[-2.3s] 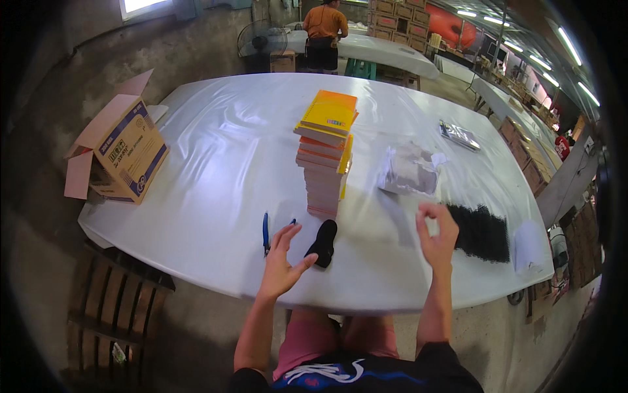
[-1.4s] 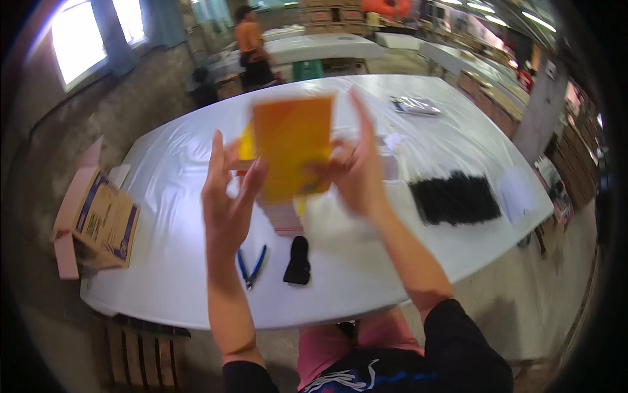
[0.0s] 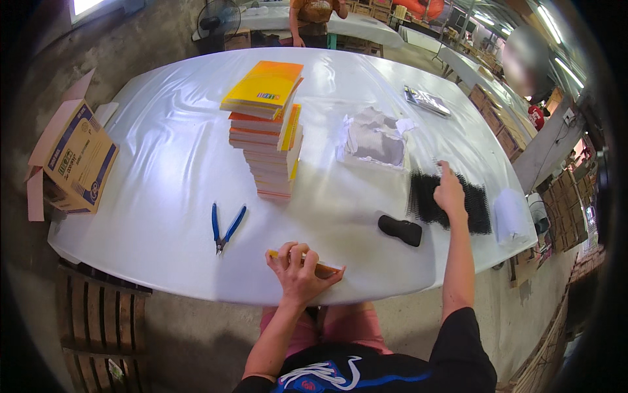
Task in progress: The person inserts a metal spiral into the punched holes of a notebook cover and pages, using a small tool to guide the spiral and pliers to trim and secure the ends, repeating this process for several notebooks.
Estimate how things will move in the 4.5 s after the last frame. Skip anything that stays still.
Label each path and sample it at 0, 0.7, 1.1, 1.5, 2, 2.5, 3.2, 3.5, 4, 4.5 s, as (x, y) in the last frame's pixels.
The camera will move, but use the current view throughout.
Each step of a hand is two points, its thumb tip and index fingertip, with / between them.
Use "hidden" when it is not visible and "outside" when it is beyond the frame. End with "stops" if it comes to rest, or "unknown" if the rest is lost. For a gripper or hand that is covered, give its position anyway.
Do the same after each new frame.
yellow-orange notebook: (306, 263) (303, 263) (304, 264) (302, 264) (304, 262) (314, 267) (321, 271) (317, 267) (324, 267) (327, 273)
black guiding tool: (400, 231) (400, 231) (400, 231) (400, 231) (400, 231) (395, 226) (388, 267) (357, 267) (344, 243) (321, 267)
black metal spiral: hidden (352, 257) (369, 240) (359, 259) (355, 266) (372, 270) (375, 291) (369, 292) (350, 273) (343, 276)
left hand: (339, 266)/(317, 260) (335, 261)/(317, 253) (336, 260)/(320, 250) (337, 264)/(319, 255) (342, 264)/(318, 253) (342, 273)/(318, 259) (346, 277)/(320, 261) (344, 279)/(321, 262) (340, 275)/(315, 253) (335, 276)/(298, 246)
right hand: (443, 186)/(438, 165) (349, 261)/(344, 252) (361, 245)/(357, 236) (347, 264)/(344, 251) (347, 266)/(344, 250) (393, 235)/(395, 218) (370, 267)/(365, 268) (365, 263)/(354, 256) (353, 256)/(341, 248) (335, 255)/(322, 246)

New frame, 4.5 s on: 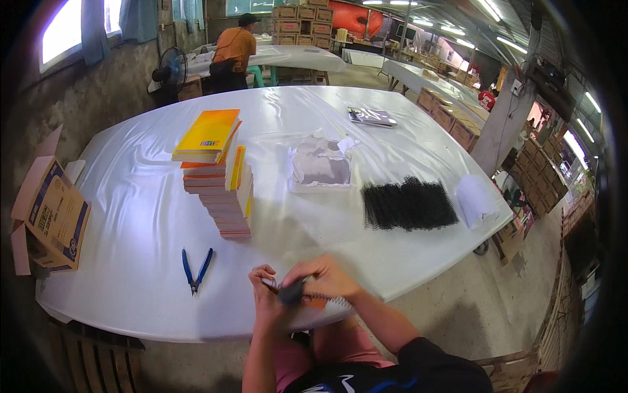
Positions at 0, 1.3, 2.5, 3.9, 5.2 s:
yellow-orange notebook: (299, 296) (188, 360) (285, 280) (283, 280) (162, 298)
yellow-orange notebook: (208, 133) (208, 133) (208, 133) (208, 133) (238, 138)
black guiding tool: (292, 291) (338, 246) stops
blue-handled pliers: (196, 272) (247, 294) (347, 313) (327, 331) (341, 286)
black metal spiral: (316, 296) (184, 357) (294, 276) (302, 273) (151, 294)
left hand: (309, 297)/(268, 276) (154, 373)/(142, 374) (288, 297)/(247, 290) (296, 308)/(290, 312) (172, 277)/(157, 258)
right hand: (304, 277)/(289, 272) (261, 304)/(260, 289) (347, 313)/(341, 307) (321, 332)/(313, 324) (251, 168)/(297, 112)

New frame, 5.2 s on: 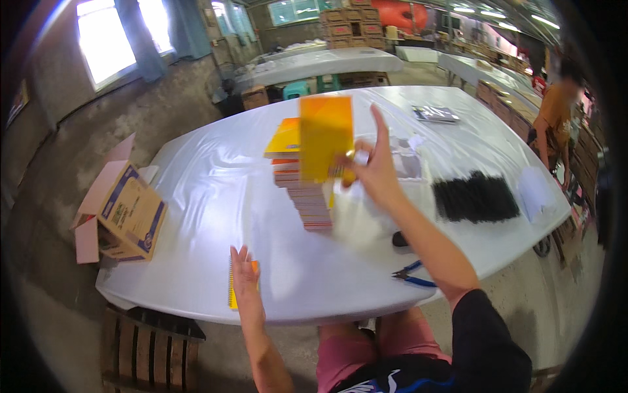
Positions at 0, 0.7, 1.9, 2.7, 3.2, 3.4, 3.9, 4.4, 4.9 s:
yellow-orange notebook: (326, 138) (346, 283) (360, 282) (362, 280) (362, 281) (362, 281) (364, 282) (373, 280) (373, 283)
black guiding tool: (400, 239) (400, 239) (400, 239) (400, 239) (409, 240) (411, 229) (391, 263) (397, 256) (412, 255)
black metal spiral: hidden hidden (408, 270) (423, 278) (416, 279) (415, 279) (403, 282) (406, 278) (395, 280)
left hand: (258, 263)/(243, 247) (354, 286)/(361, 276) (387, 277)/(371, 273) (391, 280)/(367, 275) (390, 282)/(368, 276) (390, 282)/(367, 276) (386, 285)/(366, 280) (383, 283)/(361, 272) (382, 283)/(360, 274)
right hand: (337, 164)/(371, 115) (438, 195)/(440, 180) (400, 270)/(396, 265) (407, 263)/(400, 258) (423, 251)/(410, 225) (425, 239)/(415, 229) (400, 268)/(391, 264) (398, 266)/(387, 261) (395, 261)/(386, 259)

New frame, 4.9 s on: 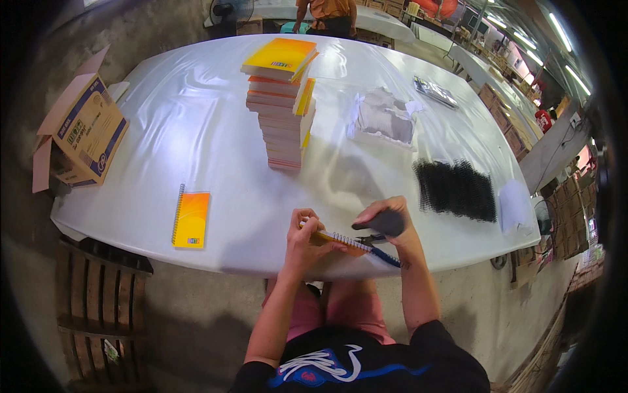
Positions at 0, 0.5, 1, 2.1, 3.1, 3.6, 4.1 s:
yellow-orange notebook: (334, 242) (332, 243) (337, 243) (323, 217) (273, 269) (231, 209) (228, 215)
black guiding tool: (383, 223) (348, 233) (328, 223) (366, 195) stops
blue-handled pliers: (379, 247) (379, 247) (379, 247) (351, 251) (384, 238) stops
black metal spiral: (358, 245) (349, 245) (345, 242) (330, 218) (291, 262) (256, 218) (247, 219)
left hand: (343, 245)/(321, 228) (345, 245)/(305, 220) (345, 246)/(308, 217) (321, 235)/(297, 216) (290, 250)/(297, 228) (199, 230)/(192, 214) (222, 229)/(208, 212)
right hand: (363, 224)/(353, 219) (345, 228)/(337, 224) (337, 220)/(327, 216) (341, 267)/(344, 241) (352, 248)/(358, 219) (243, 201)/(250, 166) (238, 208)/(241, 179)

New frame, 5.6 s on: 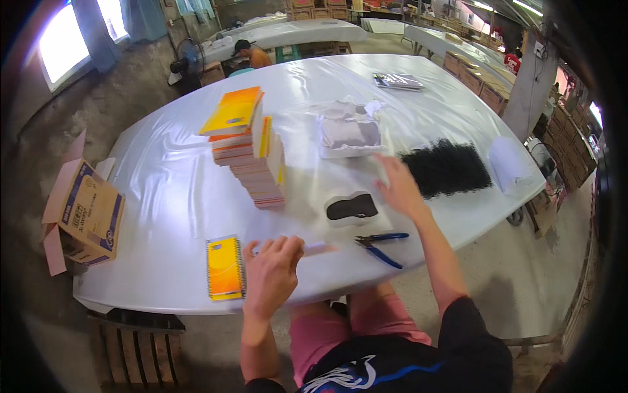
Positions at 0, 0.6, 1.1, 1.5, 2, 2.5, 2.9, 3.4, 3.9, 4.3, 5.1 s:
yellow-orange notebook: (299, 251) (310, 264) (311, 262) (312, 260) (312, 258) (313, 261) (313, 258) (316, 261) (324, 261) (325, 261) (300, 250)
black guiding tool: (352, 207) (352, 207) (352, 207) (352, 207) (352, 207) (353, 255) (353, 254) (323, 243) (318, 233) (336, 200) (360, 200)
blue-handled pliers: (379, 246) (379, 246) (379, 246) (379, 246) (379, 246) (379, 246) (379, 246) (379, 246) (379, 246) (379, 246) (333, 269)
black metal spiral: hidden (403, 180) (354, 248) (356, 254) (370, 256) (367, 260) (354, 259) (350, 258) (333, 255) (329, 254) (303, 247)
left hand: (295, 254)/(299, 247) (340, 256)/(317, 256) (343, 255)/(319, 257) (346, 259)/(320, 255) (342, 258)/(316, 252) (341, 263)/(314, 257) (334, 259)/(312, 251) (331, 259)/(296, 244) (335, 260)/(293, 245) (318, 253)/(295, 245) (305, 256)/(259, 242)
right hand: (377, 184)/(375, 154) (410, 164)/(403, 156) (353, 253)/(346, 242) (359, 264)/(346, 247) (359, 237)/(346, 222) (354, 254)/(344, 249) (352, 252)/(338, 247) (337, 242)/(323, 236) (323, 236)/(313, 230) (348, 204)/(341, 194) (333, 281)/(326, 257)

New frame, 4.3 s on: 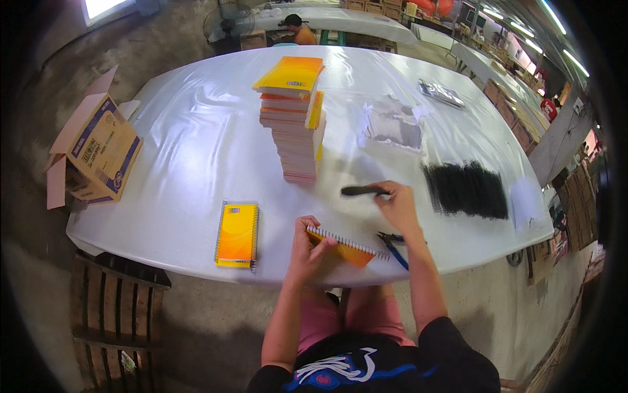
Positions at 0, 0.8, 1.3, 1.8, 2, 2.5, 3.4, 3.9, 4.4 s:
yellow-orange notebook: (342, 250) (326, 232) (327, 222) (293, 238) (271, 237) (244, 233) (237, 235) stops
yellow-orange notebook: (290, 75) (290, 75) (290, 75) (290, 75) (290, 75) (290, 75) (290, 75) (308, 59) (329, 238)
black guiding tool: (365, 191) (389, 196) stops
blue-handled pliers: (395, 247) (358, 259) (347, 267) (385, 240) stops
black metal spiral: (348, 243) (330, 231) (335, 219) (292, 220) (263, 219) (226, 228) (219, 229) stops
left hand: (337, 240)/(315, 226) (327, 240)/(286, 215) (318, 246)/(299, 228) (274, 241)/(238, 230) (249, 249)/(231, 243) (231, 252)/(219, 244) (233, 263)/(222, 250) (211, 243)/(182, 226) (325, 236)/(329, 231)
right hand: (376, 198)/(371, 186) (353, 272)/(353, 246) (350, 280)/(339, 260) (379, 247)/(383, 227) (336, 232)/(339, 203) (255, 208)/(250, 200) (308, 49)/(354, 25) (321, 80)/(380, 39) (418, 184)/(426, 165)

